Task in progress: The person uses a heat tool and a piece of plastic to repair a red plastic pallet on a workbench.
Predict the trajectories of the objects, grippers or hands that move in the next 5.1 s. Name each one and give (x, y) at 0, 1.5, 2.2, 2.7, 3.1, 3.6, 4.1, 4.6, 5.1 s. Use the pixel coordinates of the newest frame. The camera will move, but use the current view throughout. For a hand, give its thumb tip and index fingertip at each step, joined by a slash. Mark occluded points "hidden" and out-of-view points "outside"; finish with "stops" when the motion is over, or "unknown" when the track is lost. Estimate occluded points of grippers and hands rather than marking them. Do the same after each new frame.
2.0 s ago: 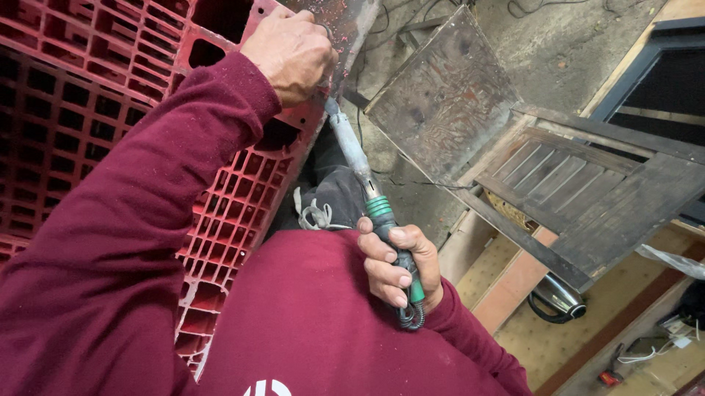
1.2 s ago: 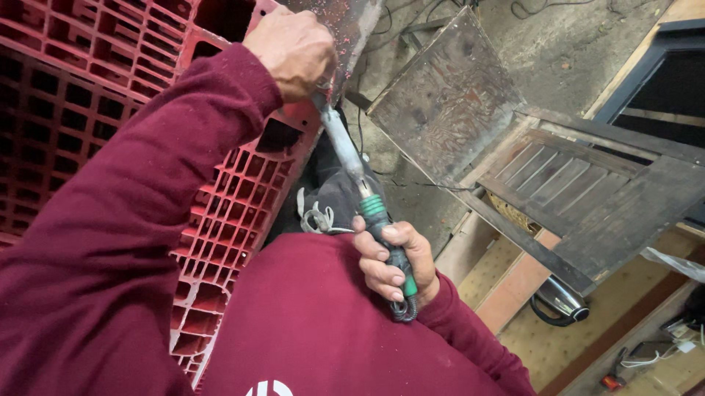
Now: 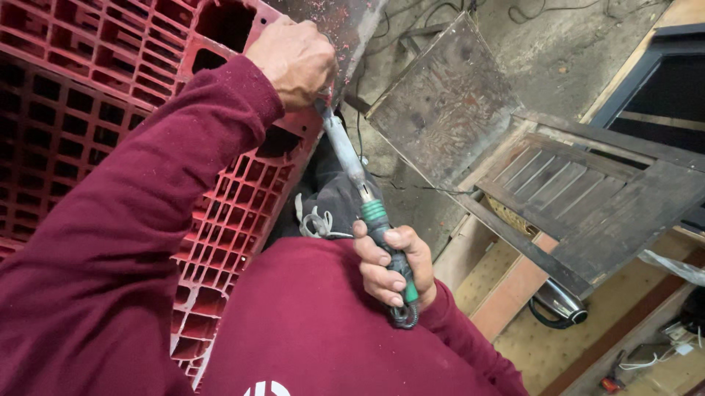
soldering iron with green and black handle: (370, 206) (378, 209) (377, 195) (381, 192) (384, 194) (390, 198) (399, 194) (365, 210) (377, 216)
left hand: (318, 69)/(313, 76) (314, 75)/(312, 75) (304, 63)/(316, 77) (312, 70)/(320, 84) (304, 81)/(320, 80) (310, 72)/(320, 81) (314, 88)/(331, 83) (308, 84)/(326, 84) (313, 75)/(318, 81)
right hand: (394, 233)/(364, 231) (400, 240)/(373, 235) (372, 223)/(378, 200) (378, 219)/(382, 195) (382, 221)/(385, 198) (382, 221)/(392, 193) (407, 219)/(389, 204) (383, 221)/(354, 213) (387, 234)/(369, 216)

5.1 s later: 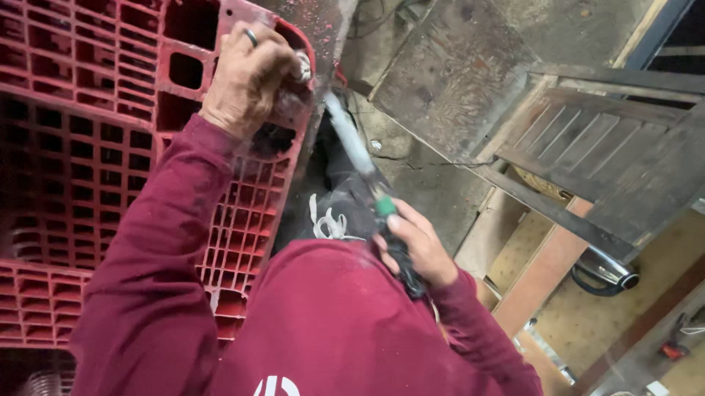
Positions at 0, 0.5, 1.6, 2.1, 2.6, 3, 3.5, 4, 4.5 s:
soldering iron with green and black handle: (381, 201) (371, 210) (374, 209) (282, 271) (350, 221) (392, 189) (391, 190) (375, 213) (353, 201)
small grey-white rag: (300, 66) (220, 83) hidden (212, 101) (263, 93) (273, 66) (304, 92) (225, 31) (254, 41)
left hand: (290, 62)/(296, 68) (139, 39)/(150, 33) (214, 117)/(218, 103) (169, 89)/(169, 71) (275, 112)/(256, 76) (268, 95)/(267, 59) (295, 92)/(297, 77) (230, 48)/(231, 28) (254, 48)/(256, 12)
right hand: (393, 219)/(373, 203) (384, 241)/(367, 215) (389, 241)/(371, 216) (339, 362)/(296, 285) unknown

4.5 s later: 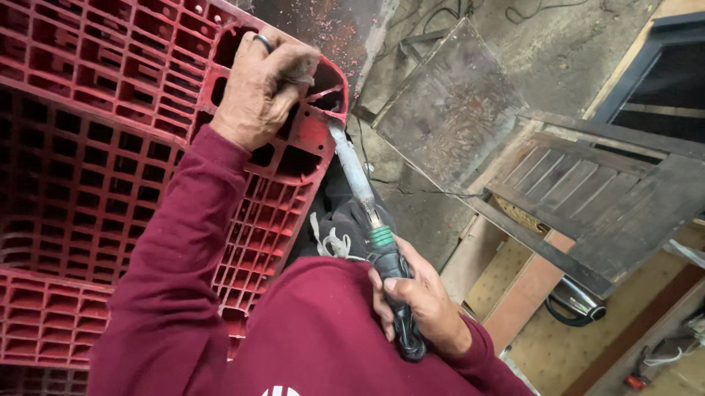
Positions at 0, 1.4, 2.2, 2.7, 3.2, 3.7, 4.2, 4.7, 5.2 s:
soldering iron with green and black handle: (379, 231) (357, 233) (372, 225) (392, 219) (387, 220) (383, 232) (370, 235) (359, 234) (352, 236)
small grey-white rag: (302, 77) hidden hidden hidden hidden (340, 102) stops
left hand: (299, 83)/(309, 54) (331, 92)/(331, 99) (336, 94)/(328, 100) (332, 90)/(324, 98) (336, 89)/(332, 95) (332, 94)/(334, 95) (327, 94)/(332, 94) (331, 96)/(336, 97) (326, 98)/(337, 97)
right hand: (390, 284)/(376, 232) (361, 286)/(357, 228) (380, 278)/(373, 220) (407, 269)/(392, 211) (400, 269)/(390, 215) (392, 283)/(387, 226) (376, 287)/(376, 230) (359, 289)/(368, 231) (345, 289)/(359, 229)

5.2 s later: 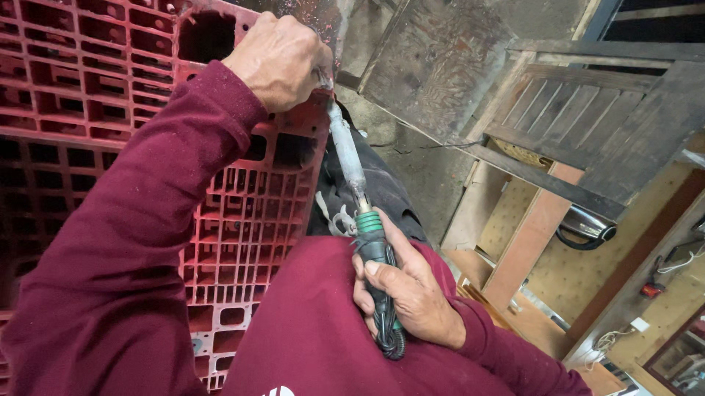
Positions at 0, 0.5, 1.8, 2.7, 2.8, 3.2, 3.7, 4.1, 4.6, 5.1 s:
soldering iron with green and black handle: (367, 217) (366, 216) (365, 213) (389, 208) (392, 209) (389, 208) (389, 204) (399, 197) (412, 186) (406, 204)
small grey-white rag: (324, 78) (324, 79) (323, 80) (324, 81) (326, 80) (324, 80) (323, 77) (323, 76) (321, 79) (317, 64)
left hand: (310, 75)/(321, 71) (305, 74)/(321, 72) (309, 76)/(322, 69) (330, 73)/(331, 68) (330, 74)/(330, 70) (328, 76)/(330, 70) (322, 76)/(327, 72) (330, 73)/(328, 69) (311, 71)/(320, 71) (306, 63)/(316, 54)
right hand: (372, 272)/(372, 207) (371, 270)/(370, 207) (370, 266)/(370, 203) (407, 260)/(392, 198) (411, 263)/(396, 201) (408, 259)/(394, 200) (408, 256)/(395, 198) (419, 246)/(401, 186) (438, 233)/(412, 175) (432, 251)/(410, 191)

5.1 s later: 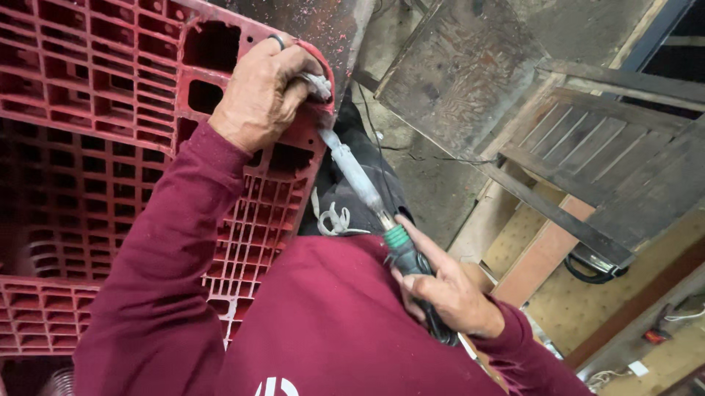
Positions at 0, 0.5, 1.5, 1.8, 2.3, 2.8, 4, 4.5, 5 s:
soldering iron with green and black handle: (392, 231) (385, 222) (378, 225) (377, 225) (379, 223) (402, 212) (396, 220) (390, 223) (383, 229)
left hand: (306, 83)/(316, 75) (312, 98)/(312, 88) (317, 98)/(313, 91) (320, 97)/(315, 90) (320, 96)/(317, 88) (312, 98)/(312, 83) (309, 108)/(318, 91) (308, 113)/(318, 97) (306, 116)/(320, 99)
right hand: (409, 283)/(399, 217) (397, 275)/(392, 211) (390, 275)/(389, 216) (390, 275)/(389, 216) (389, 273)/(390, 215) (418, 261)/(411, 205) (409, 258)/(398, 213) (397, 267)/(399, 214) (386, 274)/(401, 212)

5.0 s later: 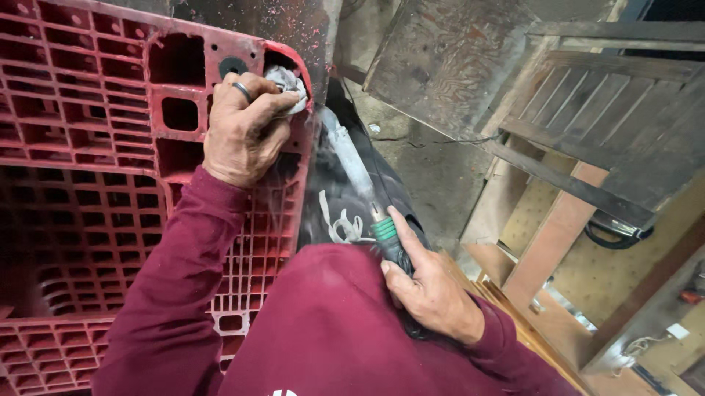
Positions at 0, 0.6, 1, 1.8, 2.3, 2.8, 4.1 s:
soldering iron with green and black handle: (381, 223) (379, 223) (379, 215) (384, 218) (383, 220) (386, 219) (413, 181)
right hand: (389, 270)/(397, 203) (384, 269)/(392, 202) (385, 261)/(392, 192) (391, 263)/(396, 197) (390, 266)/(395, 201) (394, 265)/(396, 202) (442, 220)/(422, 169)

